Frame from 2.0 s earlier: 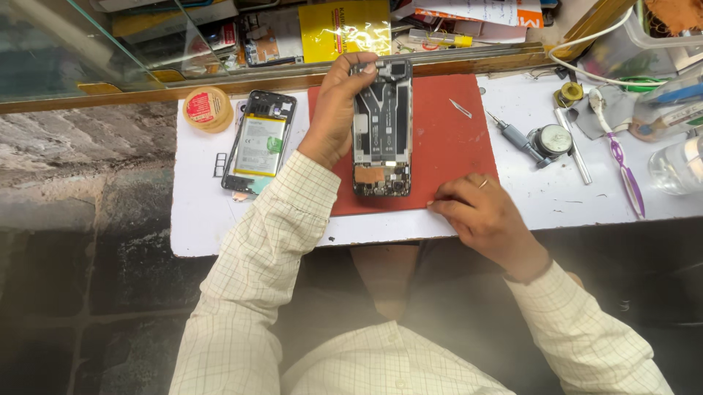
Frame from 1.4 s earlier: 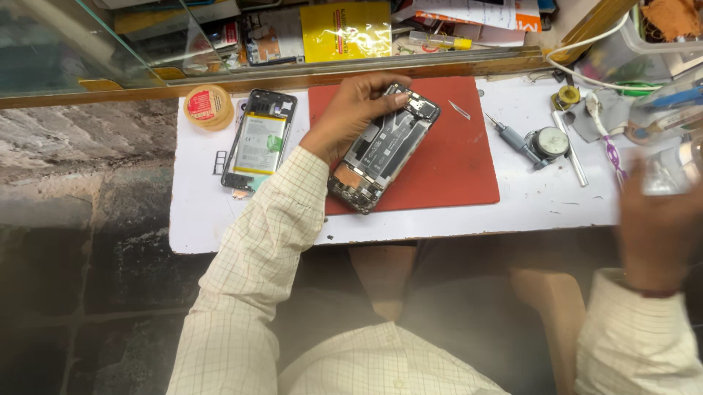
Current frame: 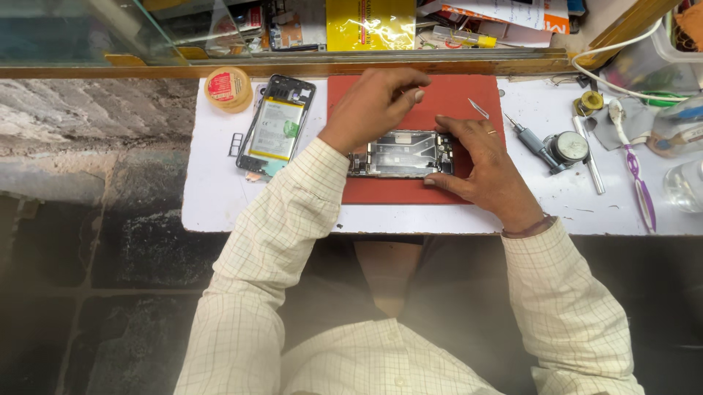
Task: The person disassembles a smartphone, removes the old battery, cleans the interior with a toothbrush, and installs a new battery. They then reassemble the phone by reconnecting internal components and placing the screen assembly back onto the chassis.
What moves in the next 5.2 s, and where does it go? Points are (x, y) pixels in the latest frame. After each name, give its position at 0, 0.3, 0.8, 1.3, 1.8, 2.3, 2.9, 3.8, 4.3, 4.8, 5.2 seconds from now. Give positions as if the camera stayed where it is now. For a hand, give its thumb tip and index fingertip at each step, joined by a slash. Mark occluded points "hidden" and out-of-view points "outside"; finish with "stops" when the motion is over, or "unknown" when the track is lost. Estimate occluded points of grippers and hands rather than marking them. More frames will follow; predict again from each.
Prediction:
open smartphone chassis with circuit board: (398, 154) (394, 152) (390, 160) (394, 164) (395, 163) (398, 160) (430, 98) stops
left hand: (423, 93)/(427, 78) (337, 102)/(324, 72) (296, 128)/(259, 102) (358, 192)/(328, 154) (351, 172)/(316, 136) (381, 170)/(345, 137) (423, 88)/(422, 23) (425, 91)/(416, 19) (424, 91)/(417, 18) (421, 84)/(418, 24) (422, 84)/(419, 29)
right hand: (425, 183)/(438, 118) (426, 185)/(434, 126) (435, 186)/(438, 142) (435, 190)/(428, 145) (435, 189)/(431, 143) (434, 192)/(433, 134) (468, 93)/(481, 60) (431, 90)/(436, 80) (429, 91)/(432, 85) (434, 85)/(436, 75) (438, 77)/(455, 68)

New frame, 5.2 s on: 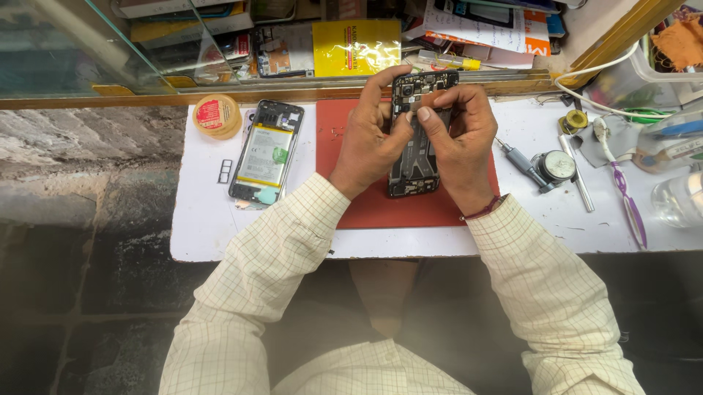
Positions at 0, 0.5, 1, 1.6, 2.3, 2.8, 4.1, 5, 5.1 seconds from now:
open smartphone chassis with circuit board: (418, 133) (421, 132) (415, 133) (419, 129) (418, 129) (419, 129) (381, 170) stops
left hand: (410, 116)/(404, 66) (401, 125)/(404, 60) (402, 126)/(394, 63) (409, 123)/(395, 61) (410, 123)/(395, 60) (410, 122)/(397, 61) (256, 159)/(239, 153) (265, 180)/(247, 171) (255, 184)/(243, 166)
right hand: (424, 111)/(440, 102) (417, 108)/(439, 112) (418, 109)/(442, 100) (445, 119)/(438, 113) (429, 107)/(442, 101) (428, 101)/(457, 111) (405, 202)/(397, 147) (394, 205)/(390, 153) (395, 203)/(391, 153)

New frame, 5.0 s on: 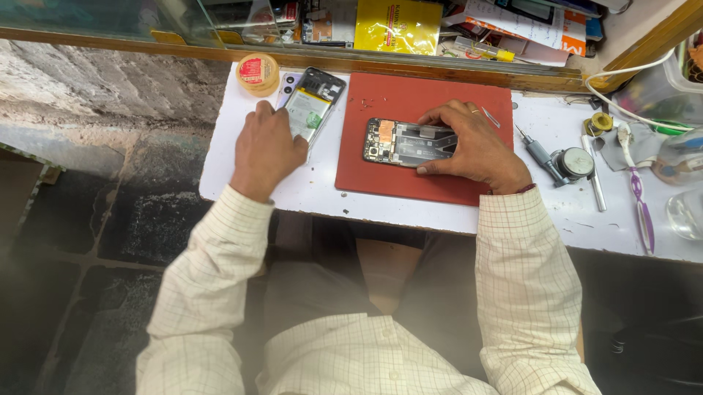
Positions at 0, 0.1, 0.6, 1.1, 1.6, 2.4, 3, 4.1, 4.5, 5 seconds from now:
open smartphone chassis with circuit board: (412, 145) (412, 145) (411, 144) (413, 144) (412, 144) (412, 147) (410, 146) (415, 147) (426, 149) (426, 149)
left hand: (298, 140)/(281, 129) (288, 143)/(279, 124) (284, 152)/(327, 88) (292, 152)/(326, 89) (273, 156)/(261, 141) (261, 149)/(270, 140) (269, 169)/(278, 146) (286, 159)/(321, 94) (287, 157)/(329, 94) (291, 159)/(330, 86)
right hand: (419, 177)/(422, 127) (420, 175)/(423, 127) (420, 176)/(422, 127) (420, 175)/(424, 126) (419, 175)/(422, 128) (420, 175)/(422, 130) (419, 176)/(422, 129) (420, 177)/(422, 130) (426, 140)/(430, 120) (455, 102)/(460, 92)

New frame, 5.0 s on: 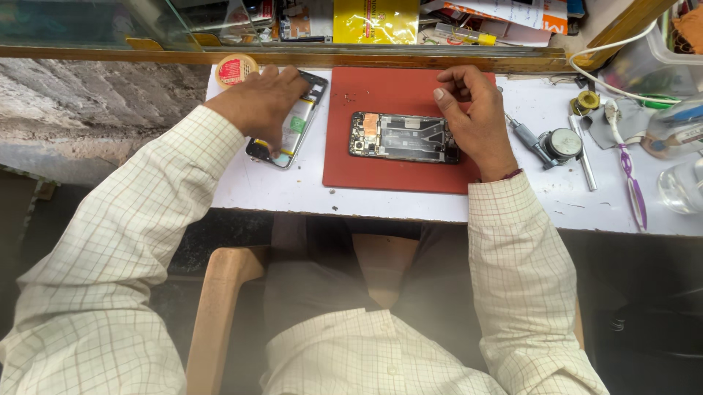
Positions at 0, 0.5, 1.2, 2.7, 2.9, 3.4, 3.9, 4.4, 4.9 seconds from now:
open smartphone chassis with circuit board: (404, 137) (404, 137) (404, 137) (404, 137) (404, 137) (399, 134) (397, 128) (399, 127) (392, 129)
white phone battery with yellow edges: (293, 123) (292, 118) (292, 119) (414, 122) (440, 118) (424, 140) (418, 136) (416, 137) (410, 144)
left hand: (275, 158)/(311, 82) (281, 154)/(302, 68) (281, 157)/(304, 69) (371, 120)/(372, 109) (367, 139)/(364, 125) (373, 152)/(372, 141) (382, 157)/(386, 136) (387, 163)/(394, 142) (390, 161)/(392, 140)
right hand: (437, 90)/(442, 80) (434, 96)/(442, 82) (433, 98)/(440, 85) (422, 159)/(431, 113) (441, 153)/(451, 110) (430, 171)/(435, 133) (423, 173)/(422, 135) (420, 169)/(418, 140) (408, 130)/(395, 121)

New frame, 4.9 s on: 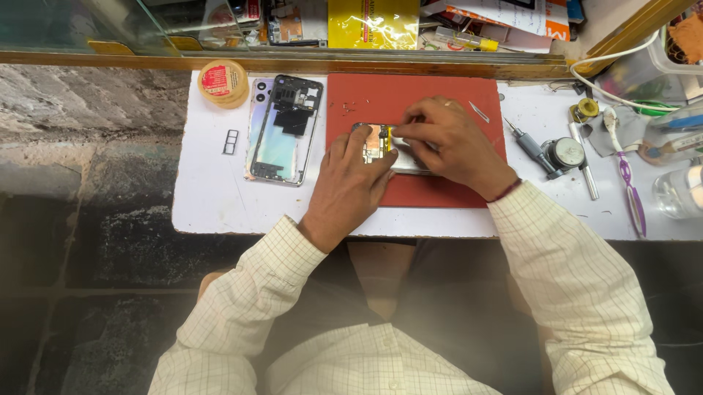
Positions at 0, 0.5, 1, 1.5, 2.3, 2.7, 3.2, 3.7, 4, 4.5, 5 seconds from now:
white phone battery with yellow edges: (413, 157) (410, 156) (401, 159) (402, 158) (403, 157) (404, 157) (404, 160) (404, 158) (402, 159) stops
left hand: (392, 175)/(394, 154) (390, 176)/(394, 153) (390, 174)/(384, 148) (399, 184)/(378, 136) (389, 182)/(375, 135) (387, 179)/(376, 134) (375, 164)/(367, 125) (354, 151)/(360, 130) (352, 151)/(362, 130) (355, 151)/(365, 133) (360, 154)/(370, 129)
right hand: (410, 143)/(398, 134) (402, 139)/(384, 134) (396, 147)/(385, 136) (404, 144)/(387, 137) (405, 143)/(397, 138) (394, 145)/(392, 134) (386, 136)/(386, 127) (394, 141)/(386, 134) (394, 143)/(385, 137) (393, 143)/(385, 140) (402, 138)/(385, 131)

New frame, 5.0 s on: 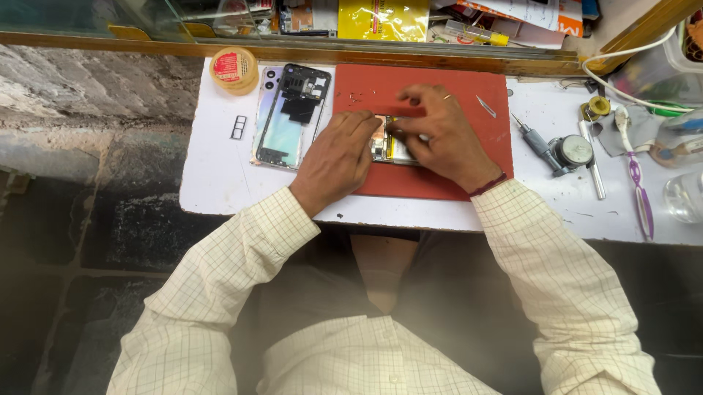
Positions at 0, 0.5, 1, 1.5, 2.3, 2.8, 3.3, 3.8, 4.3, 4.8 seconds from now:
white phone battery with yellow edges: (404, 148) (419, 145) (425, 147) (430, 152) stops
black phone mid-frame with silver rim: (292, 116) (292, 116) (292, 116) (292, 116) (292, 101) (381, 132) (411, 160) (403, 174) (424, 136) (415, 143)
left hand: (366, 144)/(377, 120) (375, 154)/(383, 131) (386, 161)/(386, 133) (372, 150)/(364, 115) (301, 147)/(259, 123) (345, 189)/(368, 149) (421, 232)/(410, 171) (417, 226)/(416, 176) (354, 262)/(338, 261) (314, 273)/(304, 277)
right hand: (409, 130)/(392, 123) (446, 101)/(430, 97) (448, 145)/(421, 135) (441, 155)/(426, 150) (480, 145)/(478, 131) (387, 214)/(420, 158) (420, 224)/(436, 168) (414, 223)/(441, 164) (447, 176)/(463, 120) (434, 173)/(442, 123)

